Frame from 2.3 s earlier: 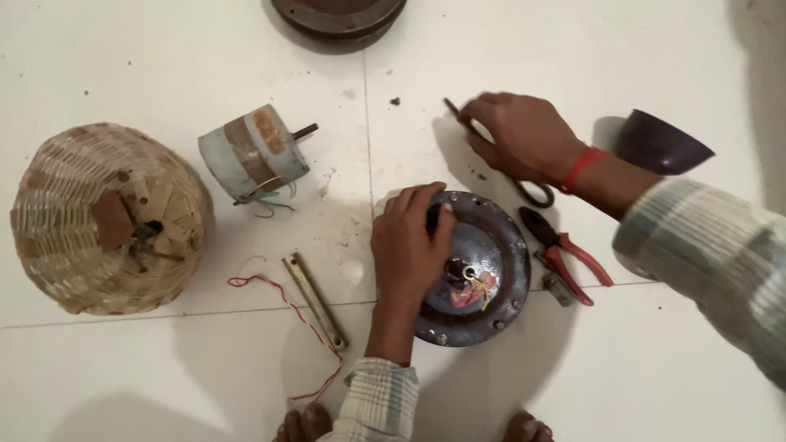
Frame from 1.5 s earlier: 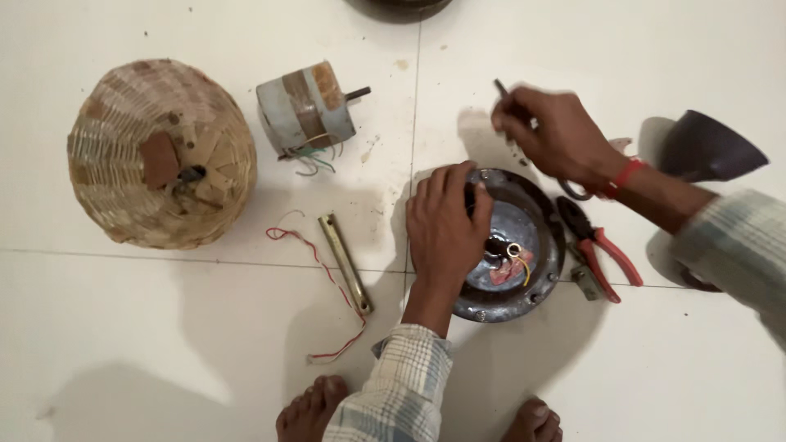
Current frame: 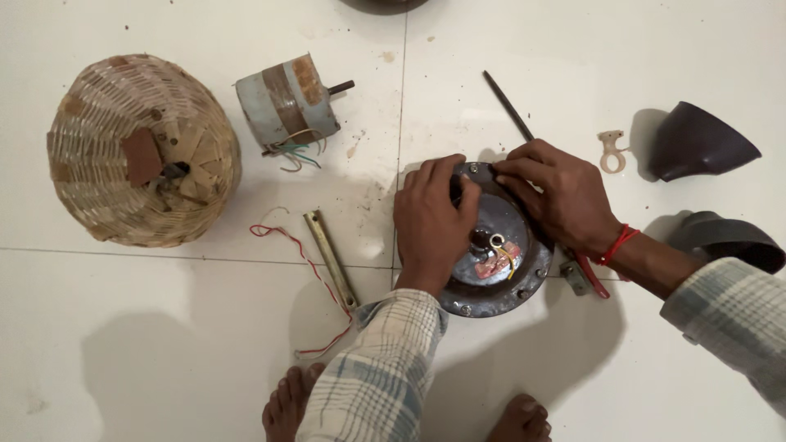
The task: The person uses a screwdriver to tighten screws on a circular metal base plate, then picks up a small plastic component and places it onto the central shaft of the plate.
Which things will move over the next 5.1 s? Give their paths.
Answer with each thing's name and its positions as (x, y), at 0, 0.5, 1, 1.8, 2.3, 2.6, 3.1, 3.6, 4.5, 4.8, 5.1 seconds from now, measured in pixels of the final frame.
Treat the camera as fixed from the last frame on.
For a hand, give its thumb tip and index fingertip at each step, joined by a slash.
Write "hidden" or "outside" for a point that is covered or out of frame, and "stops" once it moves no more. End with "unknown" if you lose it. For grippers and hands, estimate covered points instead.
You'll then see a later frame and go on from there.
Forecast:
small metal screw: hidden hidden hidden hidden (479, 189) (477, 188) (480, 188) (484, 192) (492, 199) stops
left hand: (466, 180)/(460, 161) (457, 184)/(452, 165) (454, 192)/(448, 173) (451, 192)/(445, 173) (448, 193)/(444, 174) (448, 193)/(443, 173) (451, 192)/(445, 174) (450, 191)/(445, 172) (451, 197)/(445, 178) (452, 196)/(446, 179) (458, 199)/(450, 180)
right hand: (503, 182)/(500, 168) (496, 185)/(490, 172) (493, 193)/(490, 181) (490, 193)/(488, 181) (485, 197)/(485, 171) (488, 196)/(485, 184) (488, 193)/(494, 182) (486, 192)/(499, 182) (502, 194)/(504, 177) (559, 213)/(568, 200) (545, 196)/(559, 188)

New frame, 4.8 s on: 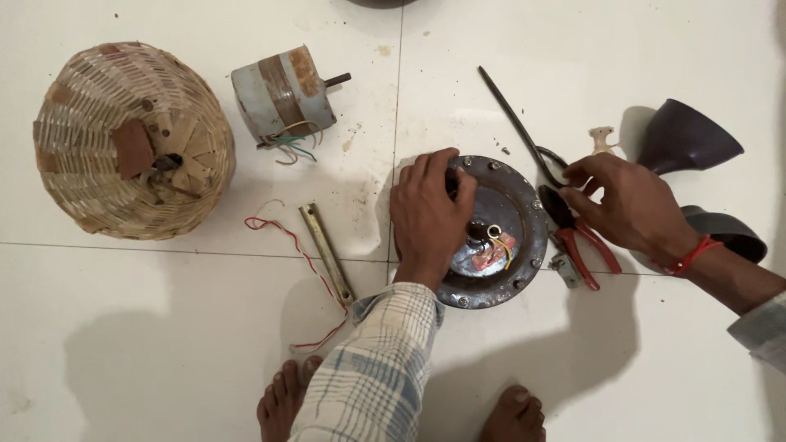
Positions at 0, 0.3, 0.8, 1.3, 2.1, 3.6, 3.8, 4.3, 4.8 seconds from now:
dark metal loop-handled screwdriver: (523, 134) (523, 134) (523, 134) (580, 111) hidden (636, 222) (679, 223) (664, 220) (674, 221)
small metal screw: (494, 166) (494, 166) (494, 166) (494, 166) (494, 166) (494, 166) (494, 166) (510, 178) (508, 179)
left hand: (461, 173)/(454, 156) (466, 175)/(458, 158) (469, 176)/(460, 159) (470, 178)/(462, 159) (472, 184)/(461, 165) stops
right hand: (563, 190)/(571, 179) (549, 175)/(561, 168) (558, 187)/(577, 177) (603, 126)/(609, 125) (644, 125)/(683, 104) (560, 208)/(634, 174) (577, 171)/(670, 156) (576, 160)/(665, 153) (577, 145)/(653, 137)

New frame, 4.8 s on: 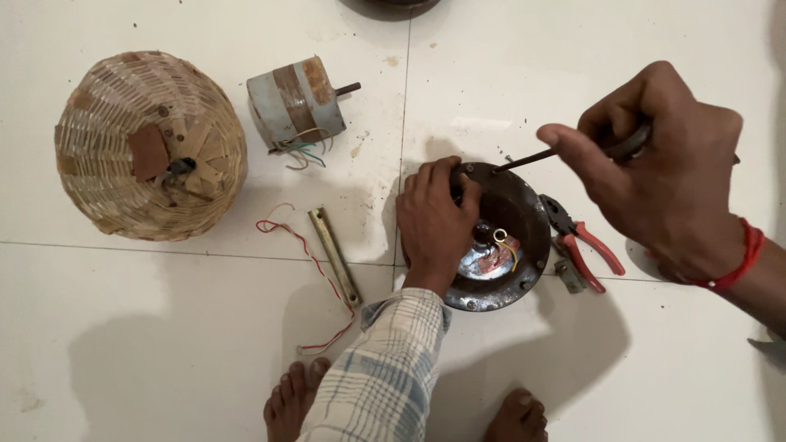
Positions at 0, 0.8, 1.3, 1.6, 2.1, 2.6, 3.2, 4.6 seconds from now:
dark metal loop-handled screwdriver: (577, 146) (590, 146) (586, 150) (588, 149) (574, 153) (567, 160) (558, 169) (564, 121)
right hand: (553, 134)/(619, 126) (573, 152)/(622, 119) (574, 155)/(622, 123) (576, 152)/(624, 122) (562, 169)/(579, 134) (556, 180)/(537, 141) (538, 174)/(539, 148) (562, 139)/(604, 94)

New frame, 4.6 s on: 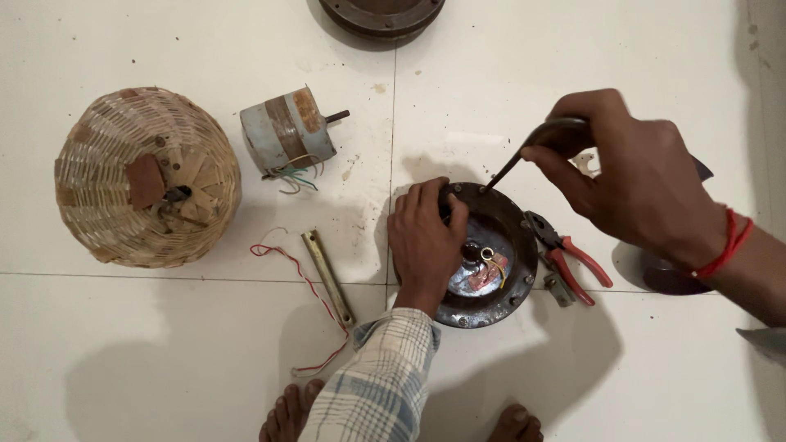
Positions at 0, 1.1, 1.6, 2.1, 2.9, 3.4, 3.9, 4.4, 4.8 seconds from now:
dark metal loop-handled screwdriver: (533, 142) (533, 148) (534, 147) (524, 168) (517, 176) (518, 177) (525, 177) (545, 175) (534, 175)
right hand: (532, 159)/(566, 118) (551, 176)/(553, 119) (561, 172)/(552, 124) (547, 195)/(526, 152) (536, 208)/(513, 161) (535, 212)/(507, 160) (521, 195)/(521, 150) (528, 170)/(554, 130) (531, 190)/(529, 156)

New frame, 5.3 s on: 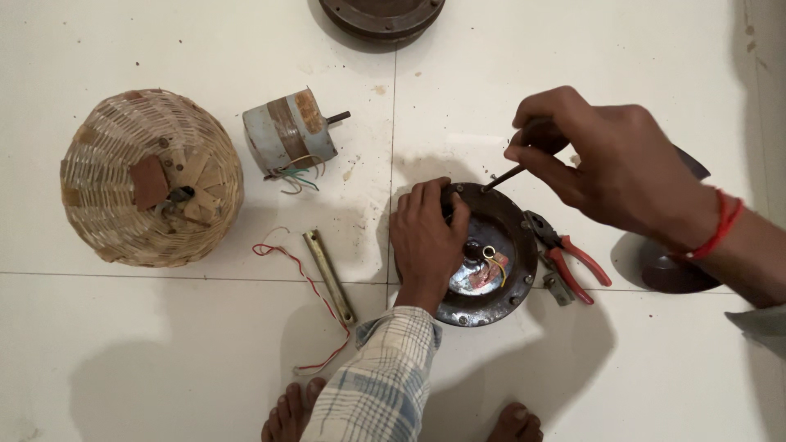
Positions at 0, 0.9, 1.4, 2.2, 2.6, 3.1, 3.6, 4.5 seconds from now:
dark metal loop-handled screwdriver: (528, 160) (531, 171) (520, 159) (532, 147) (530, 143) (528, 149) (542, 159) (543, 159)
right hand: (518, 161)/(532, 123) (532, 185)/(530, 130) (511, 179)/(548, 135) (531, 149)/(568, 125) (531, 154)/(547, 110) (540, 177)/(549, 125) (533, 161)/(550, 103) (562, 175)/(541, 118)

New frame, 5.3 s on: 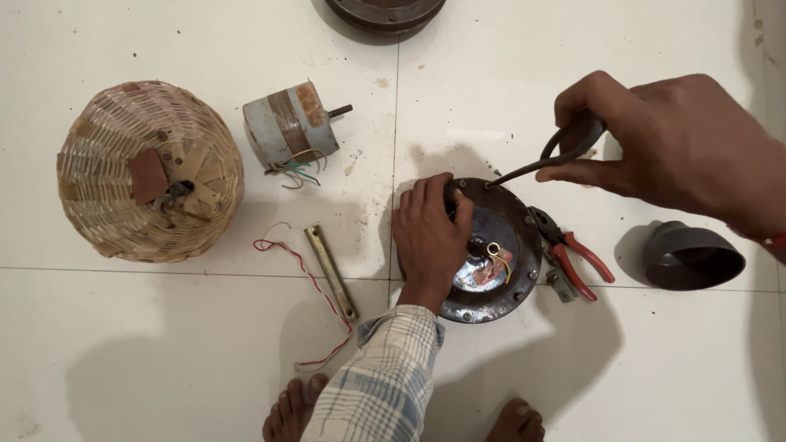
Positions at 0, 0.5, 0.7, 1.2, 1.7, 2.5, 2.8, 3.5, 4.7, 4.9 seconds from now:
right hand: (553, 174)/(577, 116) (560, 140)/(551, 114) (577, 129)/(537, 114) (595, 174)/(550, 134) (575, 174)/(572, 144) (579, 174)/(547, 113) (576, 175)/(596, 117) (541, 167)/(563, 149) (563, 180)/(605, 145) (534, 182)/(555, 146)

